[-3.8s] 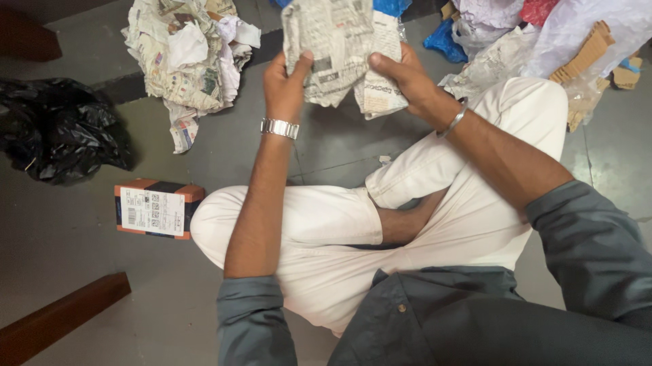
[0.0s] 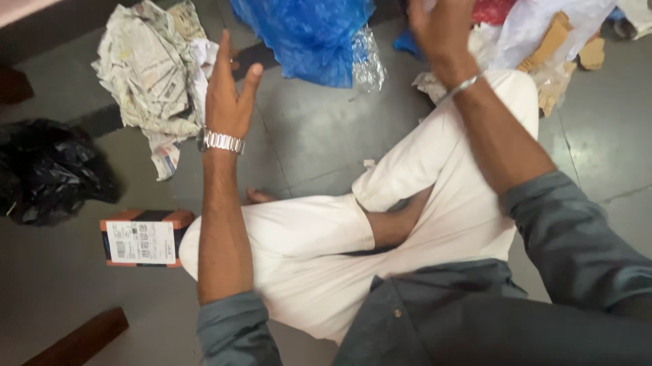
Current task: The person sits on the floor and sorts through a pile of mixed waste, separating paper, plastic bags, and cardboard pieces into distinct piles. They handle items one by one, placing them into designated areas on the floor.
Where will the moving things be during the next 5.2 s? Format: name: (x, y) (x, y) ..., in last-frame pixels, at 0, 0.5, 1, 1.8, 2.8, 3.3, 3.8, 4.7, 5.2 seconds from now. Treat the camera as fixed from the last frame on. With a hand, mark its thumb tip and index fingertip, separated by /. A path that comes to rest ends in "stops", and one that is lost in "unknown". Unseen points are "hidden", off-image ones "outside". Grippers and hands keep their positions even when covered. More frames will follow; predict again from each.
newspaper piece with colourful advert: hidden (285, 101) (282, 105) (306, 74) (304, 112) (286, 108) (284, 107) (231, 103) (128, 123)
left hand: (257, 63)/(221, 27) (286, 85)/(290, 63) (283, 73)/(299, 95) (304, 89)/(306, 84) (289, 86)/(295, 70) (279, 83)/(289, 72) (249, 71)/(274, 71) (223, 61)/(223, 55) (148, 84)/(139, 86)
right hand: (408, 1)/(416, 4) (319, 168)/(310, 166) (335, 88)/(334, 49) (338, 86)/(338, 47) (347, 60)/(343, 45) (357, 52)/(333, 44) (328, 107)/(317, 90) (327, 113)/(315, 87) (342, 97)/(337, 86)

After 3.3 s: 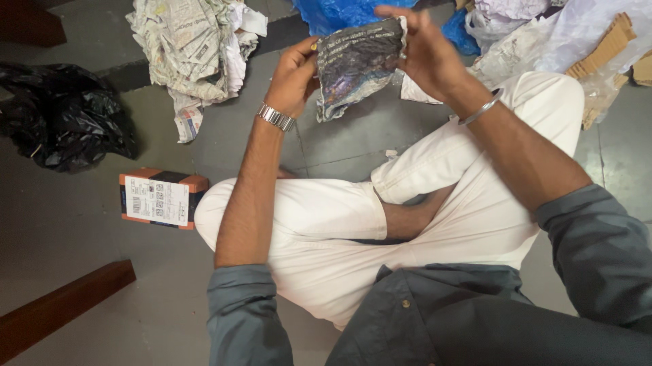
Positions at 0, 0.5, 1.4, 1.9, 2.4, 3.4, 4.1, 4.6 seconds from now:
newspaper piece with colourful advert: (359, 65) (345, 71) (299, 60) (199, 40) stops
small red and white paper piece: (416, 89) (416, 89) (416, 89) (416, 89) (416, 89) (393, 110) (312, 64) (192, 45)
left hand: (321, 57)/(333, 46) (291, 40)/(315, 44) (267, 26)/(267, 20) (186, 41)/(177, 43) (251, 28)/(240, 31) (304, 61)/(299, 41) (302, 61)/(294, 57) (218, 58)/(207, 38)
right hand: (413, 32)/(386, 21) (368, 87)/(358, 69) (364, 95)/(357, 65) (381, 80)/(378, 69) (422, 81)/(436, 49) (403, 103)/(412, 87) (379, 59)/(376, 51) (372, 71)/(367, 66)

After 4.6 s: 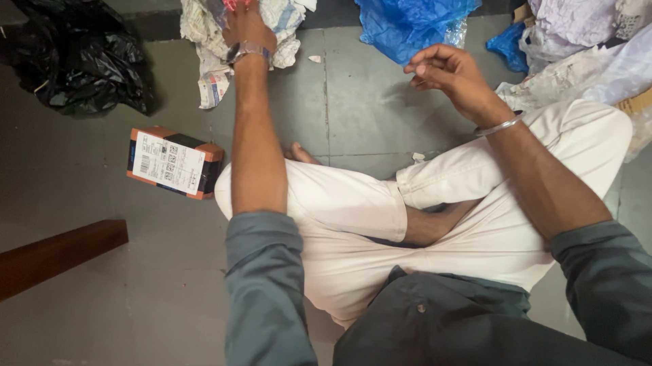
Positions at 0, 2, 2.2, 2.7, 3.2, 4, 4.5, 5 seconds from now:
small red and white paper piece: (236, 6) outside stops
wrinkled pale lilac paper sheet: (573, 20) hidden (471, 22) (428, 29) (408, 36) (224, 3) outside outside
left hand: (255, 26)/(247, 3) (374, 52)/(363, 1) (392, 62)/(371, 8) (377, 46)/(371, 36) (359, 29)/(364, 47) outside outside outside

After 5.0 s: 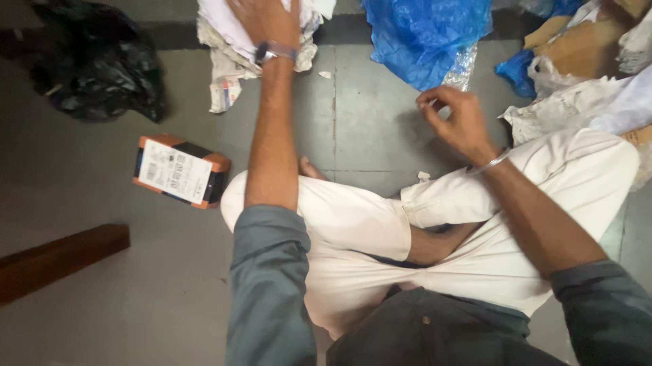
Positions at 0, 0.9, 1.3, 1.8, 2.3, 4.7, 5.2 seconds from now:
wrinkled pale lilac paper sheet: (250, 22) (265, 3) stops
tapered brown cardboard piece: (640, 138) (640, 138) (640, 138) (640, 138) outside outside outside
white plastic carrier bag: (624, 108) (624, 108) (624, 108) (624, 108) (624, 108) hidden outside
left hand: outside (410, 155)/(395, 160) (407, 144)/(391, 150) (437, 177)/(426, 174) (451, 187)/(446, 182) (383, 54)/outside (385, 53)/outside
right hand: (422, 107)/(419, 101) (406, 169)/(415, 170) (409, 166)/(419, 168) (530, 194)/(531, 184) outside unknown

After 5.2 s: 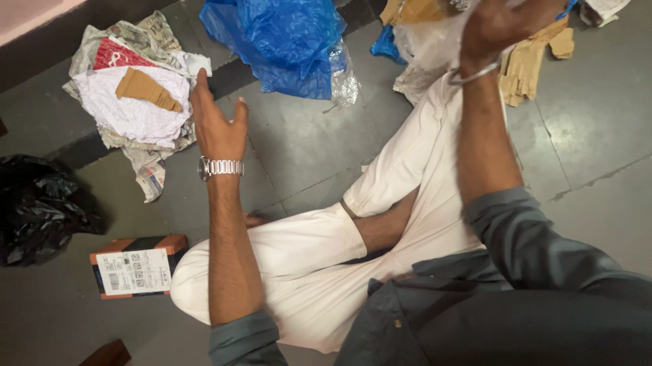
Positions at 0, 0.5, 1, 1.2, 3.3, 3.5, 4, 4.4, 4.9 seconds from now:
white plastic carrier bag: (494, 15) (480, 22) (319, 111) (303, 104) hidden (286, 40) (282, 49) stops
clear plastic bag: (438, 43) (438, 43) (438, 43) (438, 43) (438, 43) (438, 43) (438, 43) (438, 43) (496, 15)
left hand: (241, 101)/(200, 69) (247, 102)/(211, 72) (281, 109)/(272, 89) (266, 102)/(264, 93) (203, 81)/(178, 66) (208, 80)/(182, 64) (217, 84)/(181, 67) (208, 87)/(171, 71) (223, 94)/(199, 79)
right hand: outside (427, 5)/outside (347, 48)/(334, 41) (334, 47)/(343, 21) unknown

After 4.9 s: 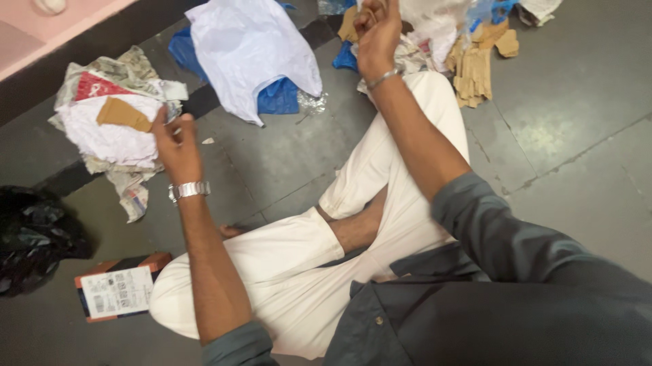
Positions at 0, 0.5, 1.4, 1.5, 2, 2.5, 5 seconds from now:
clear plastic bag: (433, 20) (170, 136) (215, 118) (220, 117) (237, 108) (270, 116) (260, 75)
left hand: (187, 117)/(164, 107) (110, 135)/(139, 97) (140, 132)/(171, 97) (173, 134)/(182, 98) (160, 121)/(172, 118) (243, 124)/(231, 108) (188, 114)/(141, 102)
right hand: outside/(373, 2) (243, 167)/(262, 164) (262, 82)/(253, 78) (263, 78)/(255, 75) (287, 47)/(272, 49) (269, 67)/(257, 75) (232, 69)/(226, 51)

